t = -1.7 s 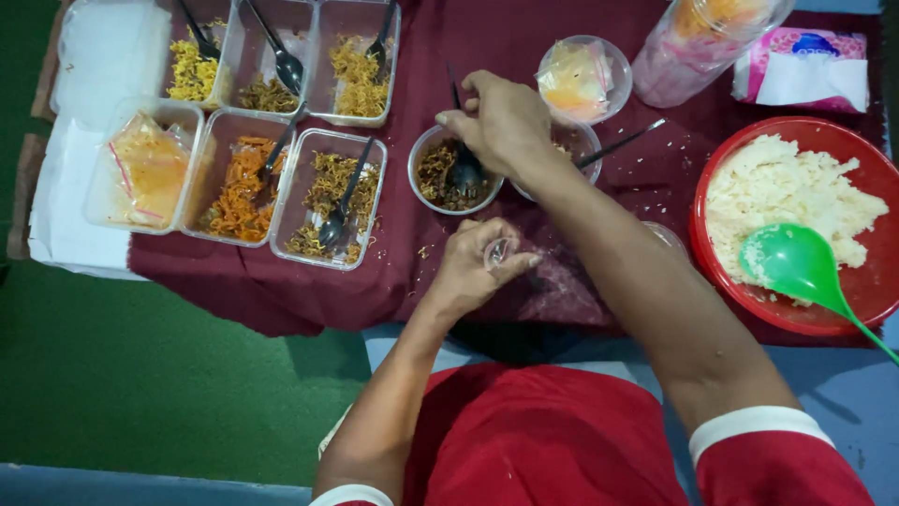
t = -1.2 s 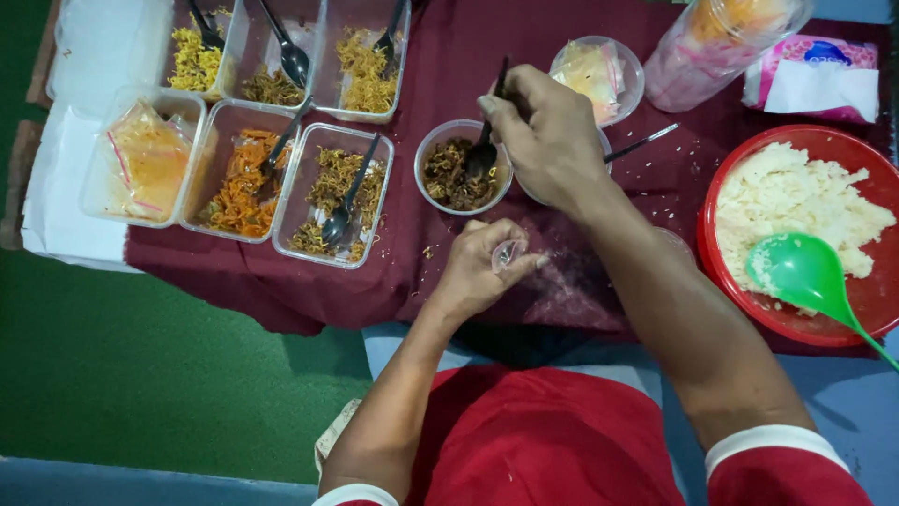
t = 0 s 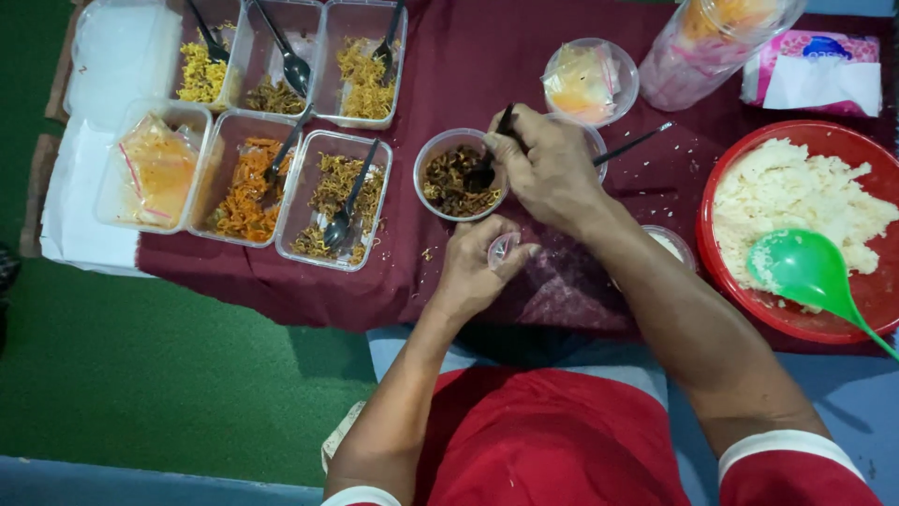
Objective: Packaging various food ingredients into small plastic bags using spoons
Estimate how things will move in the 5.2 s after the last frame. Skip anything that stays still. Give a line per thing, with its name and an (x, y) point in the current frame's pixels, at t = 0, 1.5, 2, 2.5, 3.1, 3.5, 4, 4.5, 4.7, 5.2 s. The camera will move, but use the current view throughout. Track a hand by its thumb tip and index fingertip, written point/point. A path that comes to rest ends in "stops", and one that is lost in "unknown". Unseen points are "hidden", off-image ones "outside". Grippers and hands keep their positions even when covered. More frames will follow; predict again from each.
black plastic spoon: (490, 155) (518, 137) (522, 142) (524, 146) (539, 144) (547, 171) (544, 201) (522, 238) stops
small clear zip bag: (501, 250) (500, 251) (492, 247) stops
left hand: (533, 248)/(519, 240) (537, 248)/(512, 251) (537, 251)/(504, 248) (534, 261)/(509, 242) (531, 247)/(501, 256) (534, 245)/(511, 241) (522, 249)/(503, 233) (524, 251)/(508, 240) (525, 252)/(509, 240) (521, 253)/(510, 233)
right hand: (489, 134)/(486, 138) (532, 100)/(533, 111) (538, 108)/(537, 118) (536, 114)/(535, 124) (550, 106)/(549, 121) (568, 135)/(566, 139) (555, 174)/(557, 172) (528, 231)/(533, 225) (524, 236)/(529, 228) (533, 235)/(536, 230)

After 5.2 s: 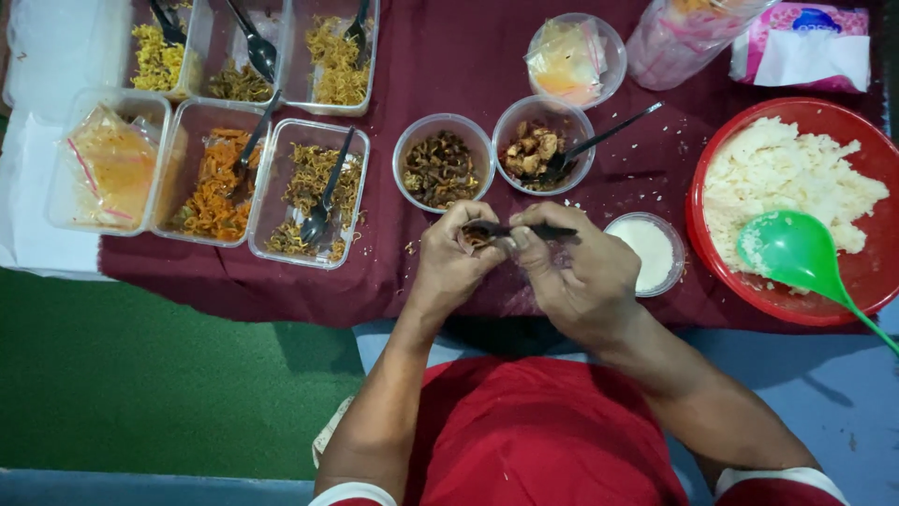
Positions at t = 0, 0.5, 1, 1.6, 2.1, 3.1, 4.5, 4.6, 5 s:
black plastic spoon: (514, 231) (534, 234) (523, 235) (550, 192) (477, 165) (501, 156) (521, 235) stops
right hand: (520, 226)/(523, 222) (546, 231)/(551, 227) (534, 229)/(540, 224) (565, 177)/(565, 175) (482, 152)/(482, 153) (519, 128)/(519, 128) (536, 228)/(543, 222) (540, 229)/(546, 226) (533, 237)/(543, 231)

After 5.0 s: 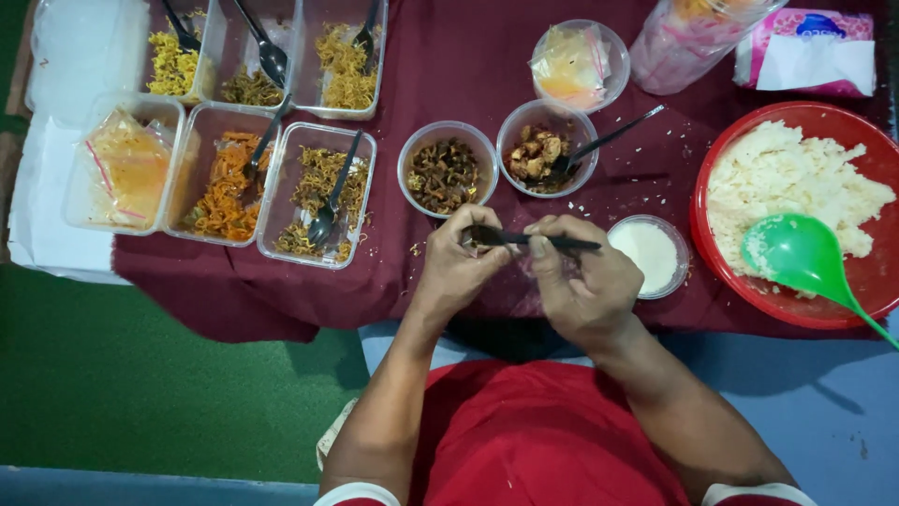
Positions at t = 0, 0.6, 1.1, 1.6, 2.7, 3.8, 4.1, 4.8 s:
black plastic spoon: (525, 239) (525, 251) (527, 257) (547, 246) (491, 170) (513, 160) (524, 155) (561, 201)
right hand: (537, 236)/(547, 231) (530, 248)/(537, 245) (527, 254)/(537, 249) (553, 244)/(557, 240) (501, 152)/(492, 154) (540, 136)/(533, 141) (555, 128)/(547, 139) (599, 183)/(590, 187)

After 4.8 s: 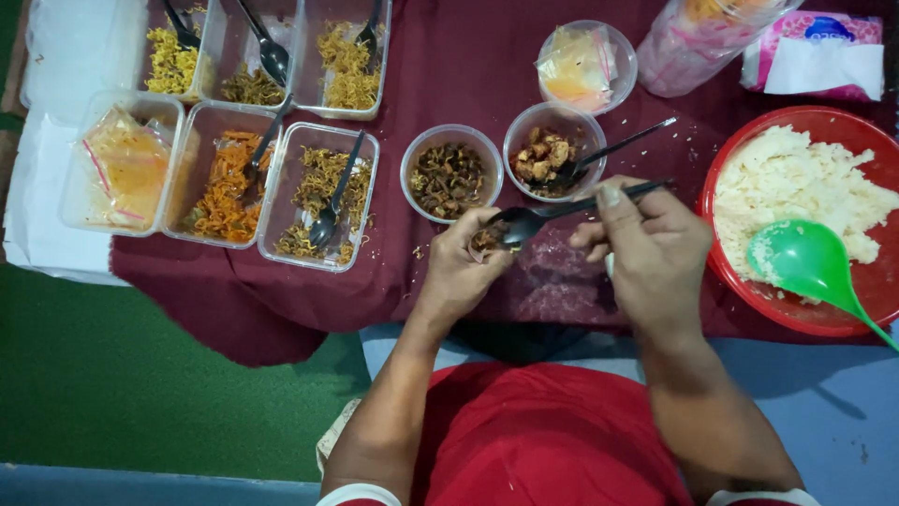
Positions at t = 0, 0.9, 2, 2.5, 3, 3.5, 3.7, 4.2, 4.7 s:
black plastic spoon: (567, 208) (539, 267) (552, 200) (525, 245) (551, 231) (517, 164) (504, 171) (517, 172) (517, 172)
small clear zip bag: (485, 245) (479, 249) (481, 244) (480, 250) (482, 244) (483, 248) (483, 245) (487, 247) (506, 252)
left hand: (515, 250)/(505, 221) (512, 251)/(512, 239) (517, 252)/(510, 239) (514, 256)/(510, 238) (515, 251)/(508, 237) (521, 251)/(509, 240) (523, 251)/(509, 239) (524, 250)/(513, 241) (538, 252)/(527, 243)
right hand: (608, 190)/(597, 194) (542, 274)/(548, 265) (582, 172)/(566, 173) (523, 242)/(527, 238) (559, 230)/(546, 226) (531, 149)/(524, 142) (522, 173)/(525, 151) (535, 276)/(532, 257) (548, 329)/(544, 308)

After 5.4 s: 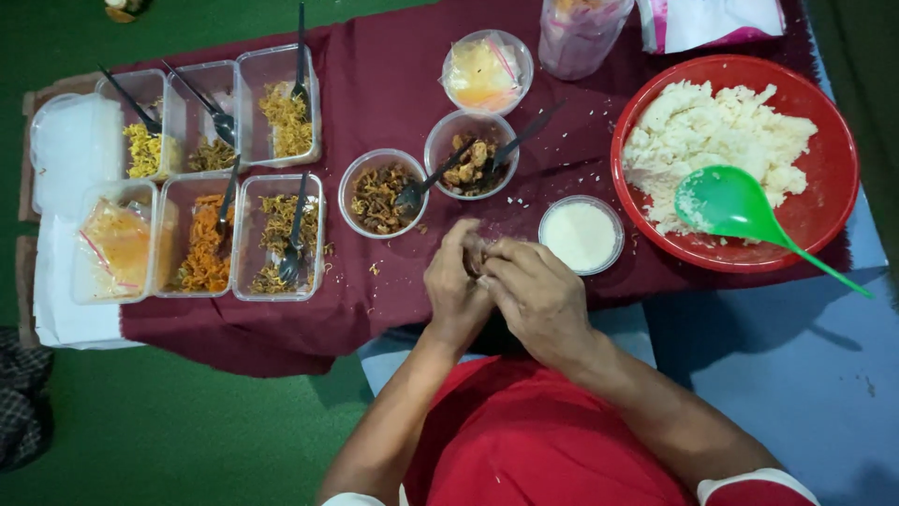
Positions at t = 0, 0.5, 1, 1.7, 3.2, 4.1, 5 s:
small clear zip bag: (475, 256) (484, 262) (485, 271) (481, 275) (482, 274) (498, 275) (502, 245)
left hand: (493, 255)/(477, 226) (491, 279)/(484, 239) (476, 265)/(476, 259) (468, 258)/(471, 259) (473, 260)/(476, 255) (482, 258)/(486, 253) (486, 235)/(487, 227)
right hand: (479, 272)/(481, 258) (507, 270)/(486, 266) (510, 271)/(493, 263) (488, 276)/(488, 266) (488, 273)/(488, 257) (519, 260)/(517, 253) (503, 287)/(499, 270)

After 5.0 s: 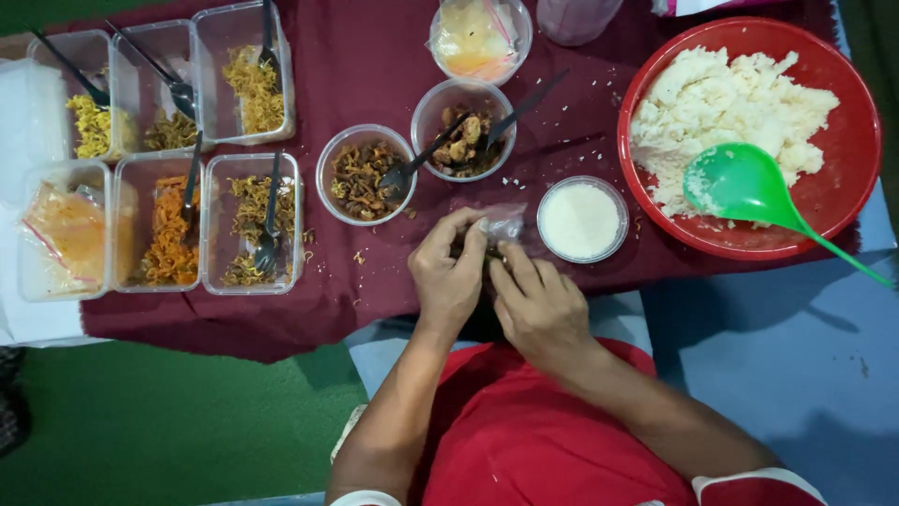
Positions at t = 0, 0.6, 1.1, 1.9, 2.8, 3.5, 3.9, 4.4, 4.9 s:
small clear zip bag: hidden hidden hidden hidden hidden hidden (458, 13) (500, 156) (470, 320)
left hand: (481, 222)/(482, 213) (489, 226)/(476, 207) (484, 227)/(479, 208) (492, 231)/(489, 211) (488, 232)/(487, 214) (477, 233)/(479, 216) (479, 231)/(478, 210) (479, 227)/(475, 213) (417, 272)/(412, 258)
right hand: (499, 279)/(495, 261) (508, 276)/(507, 255) (498, 277)/(495, 260) (503, 277)/(500, 259) (487, 22)/outside (480, 45)/(473, 33) (472, 14)/(475, 3) (501, 161)/(505, 140) (470, 312)/(468, 306)

